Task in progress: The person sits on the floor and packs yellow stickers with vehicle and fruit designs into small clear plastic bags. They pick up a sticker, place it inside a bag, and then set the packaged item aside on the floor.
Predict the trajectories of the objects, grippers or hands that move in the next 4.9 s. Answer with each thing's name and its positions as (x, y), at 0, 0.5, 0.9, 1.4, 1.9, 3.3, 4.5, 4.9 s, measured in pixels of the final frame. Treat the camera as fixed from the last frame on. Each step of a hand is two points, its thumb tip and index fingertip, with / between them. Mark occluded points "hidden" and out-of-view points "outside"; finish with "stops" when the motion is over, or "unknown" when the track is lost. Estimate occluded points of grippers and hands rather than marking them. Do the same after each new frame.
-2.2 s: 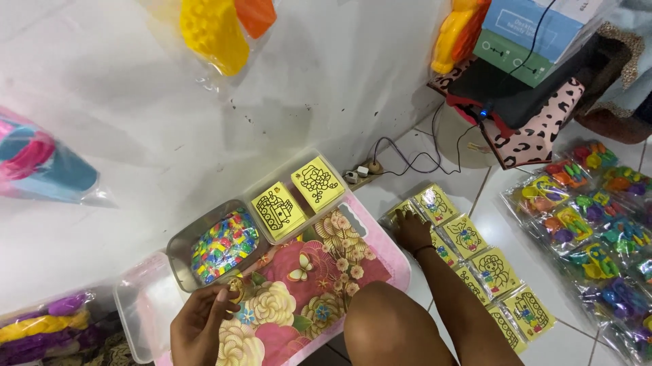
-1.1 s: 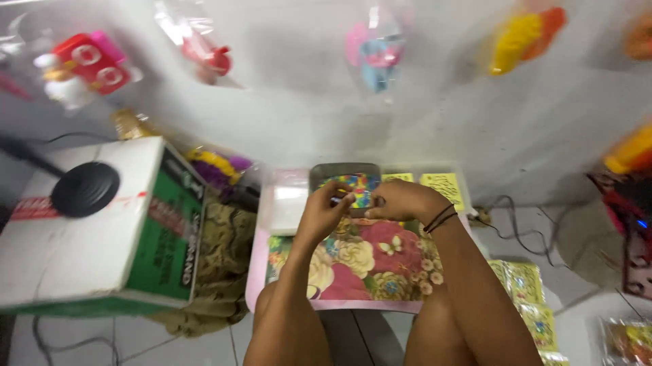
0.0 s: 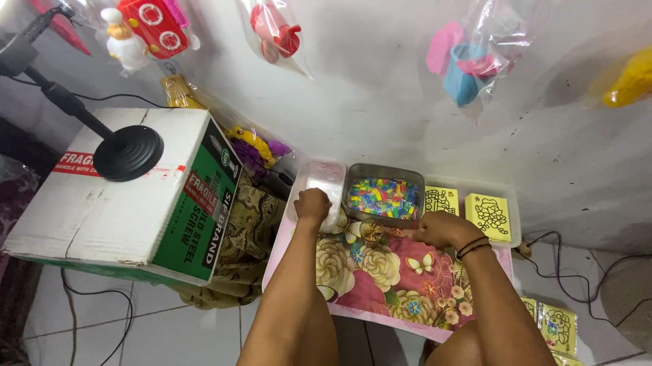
yellow sticker with flower drawing: (489, 216) (489, 216) (489, 216) (489, 216) (489, 216) (489, 216) (483, 212) (483, 202)
small clear plastic bag: (323, 188) (331, 181) (423, 194) (415, 200) (414, 196) (403, 197) stops
left hand: (327, 205)/(327, 204) (347, 190)/(346, 190) (417, 222)/(420, 222) (419, 211)/(402, 173) (404, 209)/(399, 209) (391, 208)/(387, 203) (385, 208)/(384, 203) (384, 208)/(383, 204)
right hand: (416, 237)/(434, 246) (403, 219)/(405, 237) (424, 181)/(420, 199) (431, 191)/(429, 191) (436, 183)/(433, 185) (444, 196)/(444, 168) (489, 214)/(491, 220) (497, 209)/(492, 214)

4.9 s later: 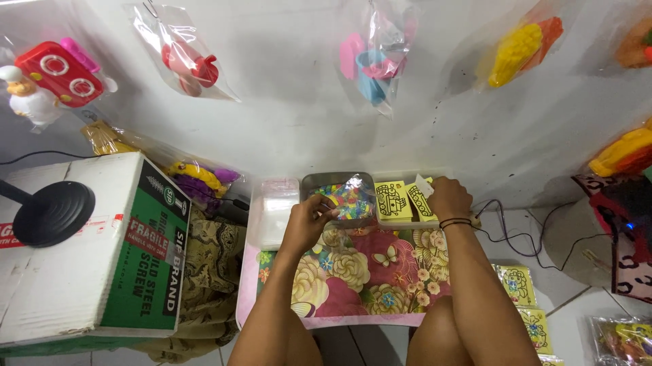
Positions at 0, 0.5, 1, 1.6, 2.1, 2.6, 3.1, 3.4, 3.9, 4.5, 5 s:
yellow sticker with flower drawing: (426, 188) (425, 191) (429, 180) (389, 174) (399, 162) (381, 169) (372, 177) (368, 188) (358, 201) (350, 220) (342, 221)
small clear plastic bag: (344, 203) (345, 203) (345, 204) (351, 210) (346, 211) (341, 211) (340, 214) (345, 216) (352, 209) (353, 214) (347, 215)
left hand: (335, 214)/(333, 210) (335, 216)/(334, 212) (336, 215)/(334, 212) (339, 221)/(339, 215) (337, 219)/(334, 211) (336, 212)/(333, 206) (334, 213)/(331, 206) (335, 215)/(332, 209) (342, 220)/(345, 211) (343, 214)/(346, 204) (339, 211)/(340, 202)
right hand: (438, 192)/(435, 197) (421, 202)/(433, 189) (429, 181)/(425, 170) (396, 186)/(399, 177) (394, 177)/(412, 166) (387, 186)/(397, 169) (398, 198)/(384, 171) (395, 201)/(377, 178) (369, 194)/(379, 168) (362, 201)/(358, 191) (361, 208)/(357, 204)

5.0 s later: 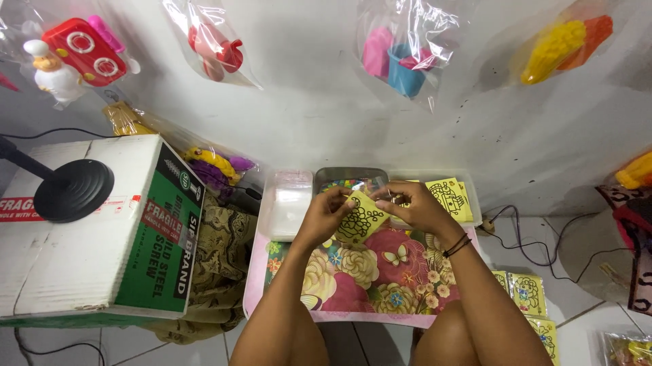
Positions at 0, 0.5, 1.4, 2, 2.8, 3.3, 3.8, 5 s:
yellow sticker with flower drawing: (360, 217) (339, 202) (339, 206) (341, 209) (351, 234) (351, 233) (350, 233) (359, 222)
small clear plastic bag: (363, 210) (345, 195) (345, 199) (352, 201) (357, 228) (357, 228) (358, 228) (369, 218)
small strip of colorful pieces: hidden hidden (374, 198) (383, 184) (368, 212) (364, 214) (363, 215) (367, 209)
left hand: (355, 206)/(356, 197) (332, 194)/(332, 183) (333, 196)/(333, 186) (335, 201)/(337, 189) (350, 218)/(354, 208) (349, 218)/(352, 209) (351, 218)/(353, 209) (340, 197)/(346, 192)
right hand: (378, 204)/(375, 200) (393, 182)/(387, 178) (378, 207)/(385, 210) (399, 176)/(400, 161) (381, 203)/(377, 174) (377, 207)/(374, 184) (383, 202)/(380, 197) (379, 206)/(382, 203)

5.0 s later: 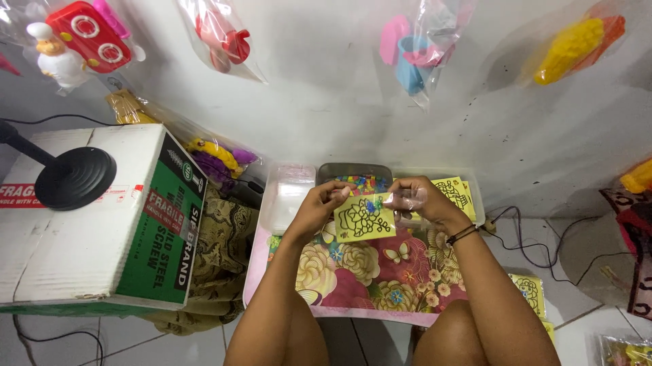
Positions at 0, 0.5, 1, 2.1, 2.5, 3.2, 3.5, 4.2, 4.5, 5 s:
yellow sticker with flower drawing: (365, 218) (367, 213) (365, 212) (367, 215) (367, 216) (361, 210) (339, 187) (341, 190) stops
small clear plastic bag: (375, 215) (376, 213) (376, 211) (376, 214) (376, 215) (371, 208) (348, 184) (350, 186) stops
small strip of colorful pieces: (374, 205) (368, 200) (360, 198) (355, 198) (355, 199) (348, 194) (320, 178) (326, 179) stops
left hand: (346, 192)/(352, 187) (360, 203)/(361, 196) (361, 203)/(362, 200) (360, 206)/(361, 207) (360, 206)/(360, 208) (351, 200)/(354, 201) (328, 180)/(328, 184) (333, 181)/(331, 185) stops
right hand: (386, 203)/(389, 199) (381, 197)/(389, 199) (379, 198)/(381, 197) (374, 201)/(379, 200) (376, 204)/(378, 201) (391, 190)/(391, 191) (407, 179)/(402, 188) (352, 243)/(351, 235) (355, 239)/(352, 235) (353, 235)/(354, 230)

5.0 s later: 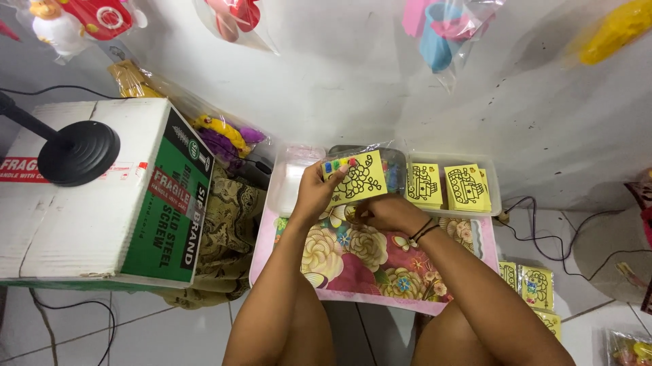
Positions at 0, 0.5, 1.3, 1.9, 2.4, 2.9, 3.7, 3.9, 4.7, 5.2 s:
yellow sticker with flower drawing: (354, 179) (354, 178) (352, 174) (366, 182) (376, 188) (372, 189) (375, 191) (373, 190) (374, 192) (378, 197)
small clear plastic bag: (364, 175) (364, 174) (362, 171) (376, 179) (387, 185) (383, 187) (385, 189) (384, 188) (385, 191) (388, 196)
small strip of colorful pieces: (339, 165) (339, 165) (335, 161) (348, 168) (361, 174) (358, 172) (363, 176) (361, 175) (362, 177) (366, 181)
thin rubber band: hidden (371, 206) (423, 163) (399, 174) (390, 182) (389, 189) (387, 192) stops
left hand: (348, 168)/(345, 174) (348, 168)/(345, 175) (339, 165)/(339, 167) (348, 172)/(351, 175) (372, 190)/(367, 179) (372, 191)/(363, 178) (374, 198)/(367, 180) (373, 196)/(366, 179) (373, 198)/(366, 181) (376, 203)/(371, 184)
right hand: (362, 222)/(363, 217) (367, 209)/(376, 209) (425, 159)/(426, 151) (408, 175)/(411, 163) (401, 184)/(402, 177) (409, 184)/(409, 178) (390, 190)/(393, 153) (401, 188)/(402, 148) (389, 196)/(393, 143) (388, 189)/(395, 147)

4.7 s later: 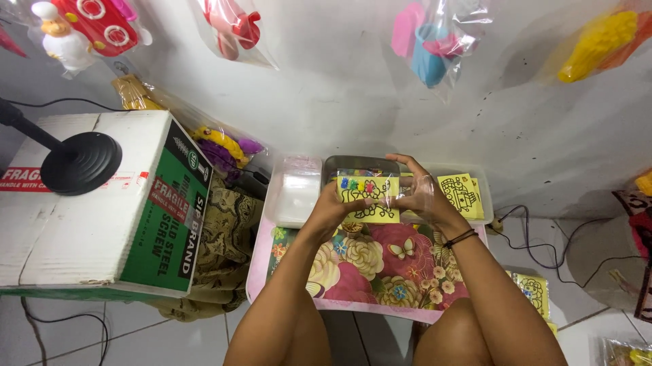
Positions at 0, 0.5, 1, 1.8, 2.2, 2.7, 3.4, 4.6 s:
yellow sticker with flower drawing: (369, 199) (372, 204) (372, 206) (374, 212) (374, 211) (371, 202) (364, 170) (368, 195)
small clear plastic bag: (379, 198) (382, 203) (383, 206) (384, 211) (385, 211) (381, 201) (368, 163) (368, 184)
small strip of colorful pieces: (357, 185) (361, 189) (367, 193) (368, 196) (366, 197) (359, 189) (350, 168) (356, 196)
thin rubber band: (380, 201) (379, 202) (380, 204) (379, 208) (381, 209) (381, 201) (365, 171) (370, 198)
left hand: (368, 206)/(361, 189) (371, 210)/(366, 192) (371, 212)/(364, 193) (375, 218)/(369, 198) (373, 220)/(370, 201) (371, 209)/(366, 192) (342, 176)/(345, 169) (378, 211)/(359, 171)
right hand: (382, 203)/(386, 152) (382, 196)/(388, 156) (385, 199)/(392, 151) (388, 202)/(390, 154) (390, 202)/(390, 153) (397, 181)/(402, 149) (382, 177)/(378, 177) (387, 198)/(391, 190)

